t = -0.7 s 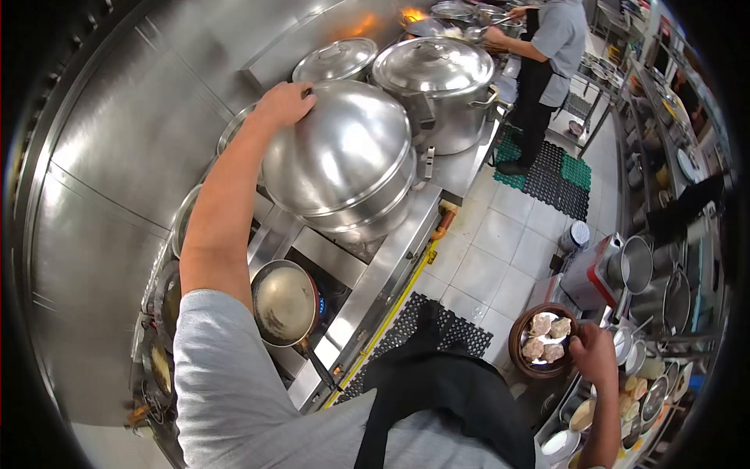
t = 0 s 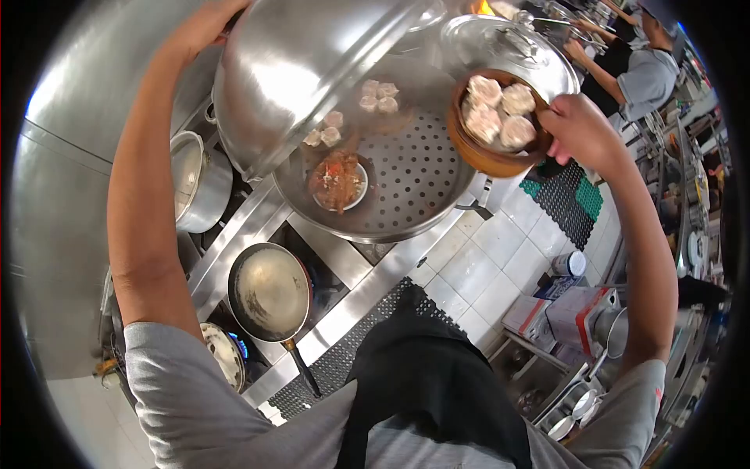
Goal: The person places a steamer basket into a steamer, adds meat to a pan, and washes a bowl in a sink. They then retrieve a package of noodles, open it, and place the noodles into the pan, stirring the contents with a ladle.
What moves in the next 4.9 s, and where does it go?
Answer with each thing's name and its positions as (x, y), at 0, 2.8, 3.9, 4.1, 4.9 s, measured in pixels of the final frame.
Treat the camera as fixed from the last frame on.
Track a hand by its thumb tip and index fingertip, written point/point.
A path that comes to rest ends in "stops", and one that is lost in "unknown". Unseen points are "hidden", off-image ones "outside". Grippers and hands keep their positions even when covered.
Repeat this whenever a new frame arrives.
domed steel steamer lid: (307, 73) (365, 98) (385, 141) stops
left hand: outside (308, 18)/(311, 3) (312, 442)/(317, 446) (304, 463)/(310, 463) (278, 417)/(281, 417)
right hand: (546, 118)/(553, 136) (491, 292)/(483, 281) (430, 422)/(436, 406) (391, 424)/(398, 408) outside

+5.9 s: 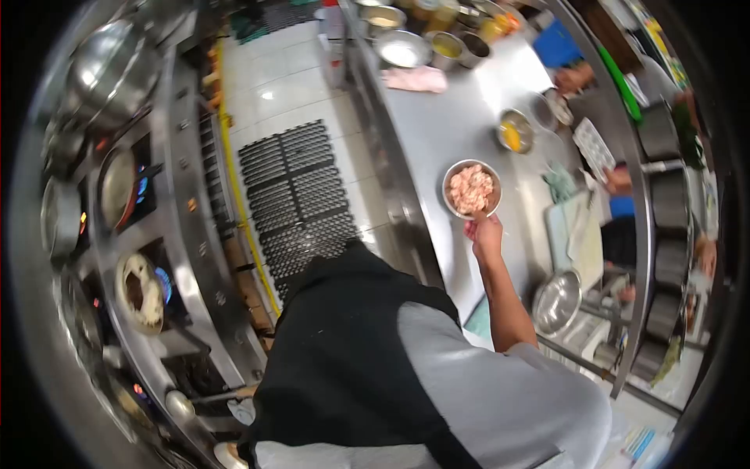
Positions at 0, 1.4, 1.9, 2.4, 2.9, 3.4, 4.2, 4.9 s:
steel mixing bowl: (471, 189) (120, 329) (120, 330) (107, 297) (165, 440) outside outside outside
left hand: (278, 342)/(281, 340) (343, 385)/(344, 380) (408, 328)/(406, 328) (400, 360)/(401, 352) (416, 431)/(415, 425) outside outside outside
right hand: (477, 211)/(475, 209) (122, 294)/(121, 287) (119, 297)/(118, 295) (110, 266)/(114, 265) (164, 407)/(171, 409) outside outside outside

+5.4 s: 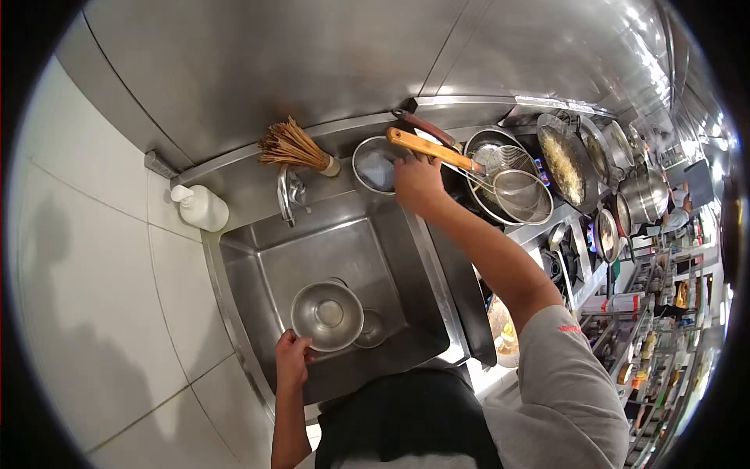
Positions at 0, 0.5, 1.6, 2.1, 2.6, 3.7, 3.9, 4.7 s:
steel mixing bowl: (327, 317) (324, 297) (334, 280) (347, 287) (321, 302) (359, 296) (361, 316) (383, 325)
green scouring pad: (376, 169) (379, 151) (325, 304) (345, 321) (358, 330) (343, 309) (342, 293) (363, 263)
left hand: (307, 338)/(301, 341) (314, 318)/(311, 317) (331, 293)/(333, 296) (335, 273)/(313, 266) (314, 321)/(314, 316) (340, 291)/(341, 292) (344, 300)/(348, 300) (382, 311)/(376, 299)
right hand: (404, 178)/(404, 169) (377, 164)/(385, 148) (343, 323)/(331, 305) (353, 291)/(331, 289) (363, 316)/(357, 321) (361, 320)/(356, 310) (362, 321)/(357, 303) (384, 277)/(371, 273)

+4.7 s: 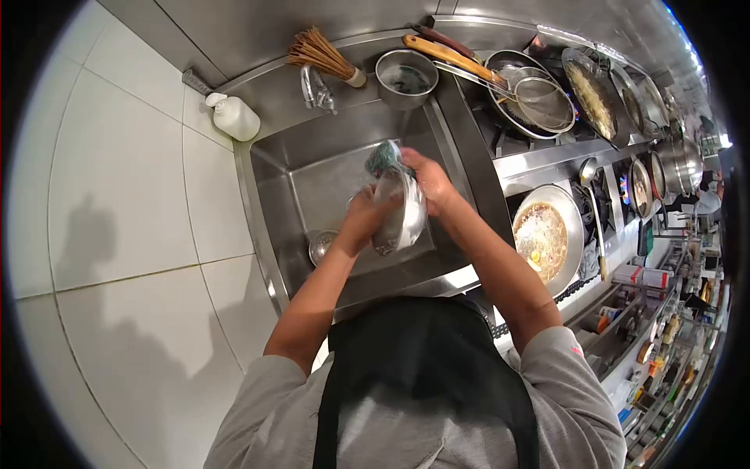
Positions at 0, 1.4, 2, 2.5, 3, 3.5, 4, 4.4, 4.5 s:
steel mixing bowl: (398, 211) hidden (328, 255) (340, 189) (365, 175) (344, 159) (340, 156) (336, 162) (349, 162)
green scouring pad: (384, 158) (410, 78) stops
left hand: (397, 194)/(394, 187) (348, 227)/(341, 221) (334, 259)/(311, 260) (335, 198)/(322, 198) (342, 183)/(339, 174) (340, 160)/(346, 169) (316, 147)/(329, 146) (334, 177)/(337, 174) (337, 176)/(338, 170)
right hand: (400, 158)/(388, 155) (316, 111)/(321, 113) (314, 128)/(310, 132) (379, 187)/(376, 189) (373, 203)/(373, 197) (345, 166)/(351, 174) (346, 154)/(343, 157) (333, 161)/(337, 165) (329, 158)/(331, 165)

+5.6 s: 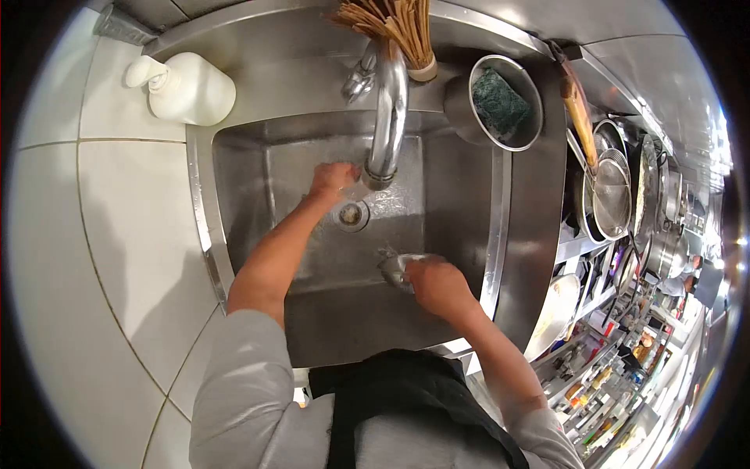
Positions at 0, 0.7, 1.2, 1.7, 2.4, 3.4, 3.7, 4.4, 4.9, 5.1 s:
steel mixing bowl: (404, 270) (392, 257) (407, 214) (387, 250) (377, 191) (382, 191) (380, 191) (385, 221) (380, 214) (363, 204)
small steel bowl: hidden (362, 197) (341, 189) (376, 214) hidden hidden hidden hidden hidden hidden
left hand: (349, 172)/(348, 174) (362, 201)/(362, 194) (339, 216)/(343, 211) (371, 198)/(367, 194) (358, 214)/(367, 208) (361, 219)/(369, 209) (362, 222)/(369, 208) (366, 241)/(371, 228) (363, 237)/(367, 224) (347, 235)/(353, 220)
right hand: (413, 278)/(417, 276) (401, 272)/(410, 268) (420, 254)/(422, 250) (401, 246)/(402, 241) (371, 183)/(360, 172) (369, 175)/(361, 159) (350, 210)/(343, 206) (365, 183)/(372, 186) (351, 230)/(353, 201) (342, 249)/(344, 228)

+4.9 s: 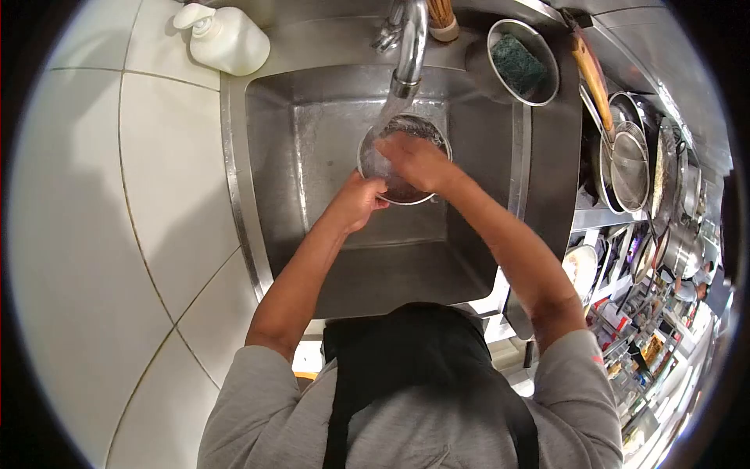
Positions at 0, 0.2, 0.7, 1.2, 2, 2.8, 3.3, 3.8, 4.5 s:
steel mixing bowl: (404, 159) (389, 146) (385, 159) (380, 163) (301, 266) (517, 419) (503, 415) (563, 374) (581, 390)
left hand: (388, 180)/(392, 171) (372, 177)/(379, 164) (365, 180)/(370, 175) (358, 170)/(362, 147) (267, 291)/(258, 261) (527, 447)/(545, 434) (544, 403)/(543, 397) (593, 367)/(591, 362) (590, 332)/(584, 327)
right hand: (377, 171)/(379, 148) (368, 181)/(370, 169) (390, 171)/(393, 156) (401, 118)/(397, 105) (442, 287)/(455, 238) (513, 427)/(513, 419) (497, 422)/(495, 420) (560, 381)/(552, 382) (576, 394)/(577, 394)

